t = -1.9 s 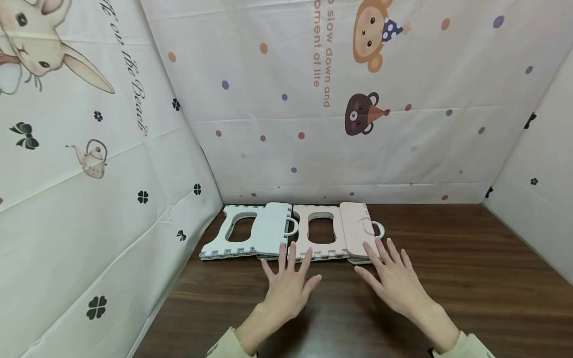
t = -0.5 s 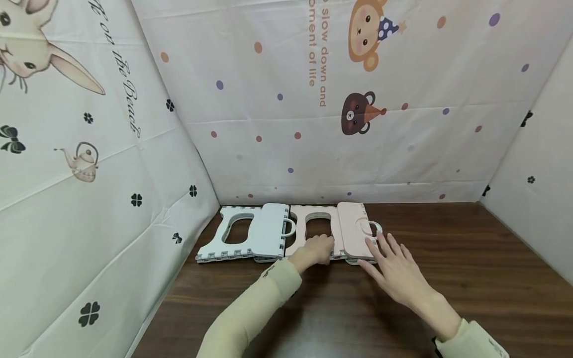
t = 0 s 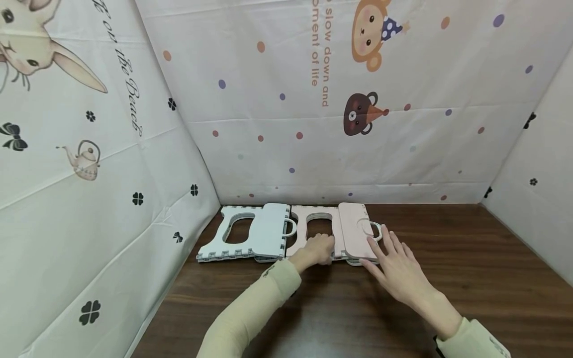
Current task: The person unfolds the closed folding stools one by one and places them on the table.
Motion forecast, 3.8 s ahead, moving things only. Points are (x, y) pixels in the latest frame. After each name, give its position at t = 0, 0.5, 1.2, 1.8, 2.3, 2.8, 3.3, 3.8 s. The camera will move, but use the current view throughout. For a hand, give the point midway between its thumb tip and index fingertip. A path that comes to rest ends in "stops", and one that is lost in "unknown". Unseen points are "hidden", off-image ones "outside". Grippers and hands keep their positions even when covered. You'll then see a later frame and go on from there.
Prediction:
pink and white folding stool: (336, 231) (337, 229) (350, 218) (360, 211) (368, 207) (393, 199) (408, 193) (415, 194)
left hand: (331, 258) (334, 256) (347, 247) (357, 242) (369, 240) (394, 234) (412, 230) (423, 230)
right hand: (370, 251) (373, 250) (384, 248) (392, 257) (406, 251) (414, 248) (423, 241) (439, 238)

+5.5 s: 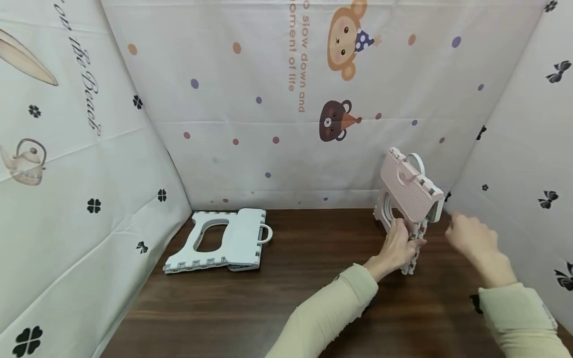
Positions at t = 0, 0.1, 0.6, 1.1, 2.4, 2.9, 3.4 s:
left hand: (424, 237) (423, 238) (424, 244) (408, 250) (415, 238) (421, 242) (414, 246)
right hand: (460, 223) (463, 215) (436, 167) (430, 178) unknown

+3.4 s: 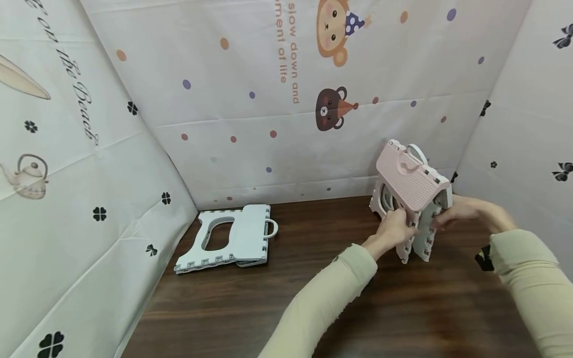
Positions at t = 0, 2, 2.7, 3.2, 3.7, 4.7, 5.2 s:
left hand: (420, 230) (401, 227) (401, 173) (412, 175) (413, 178) (286, 209) (222, 256)
right hand: (437, 221) (459, 221) unknown

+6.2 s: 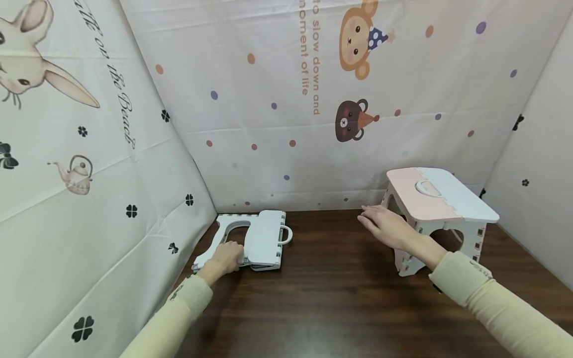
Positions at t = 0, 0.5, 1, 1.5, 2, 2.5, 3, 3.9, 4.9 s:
light blue folding stool: (244, 241) (241, 236) (246, 223) (258, 213) (270, 211) (283, 208) (295, 206) (322, 210) (327, 216)
left hand: (238, 267) (233, 261) (235, 255) (250, 248) (266, 245) (282, 240) (299, 237) (330, 234) (334, 238)
right hand: (364, 219) (366, 227) (366, 229) (368, 227) (369, 224) (370, 223) (370, 224) (368, 227) (344, 234)

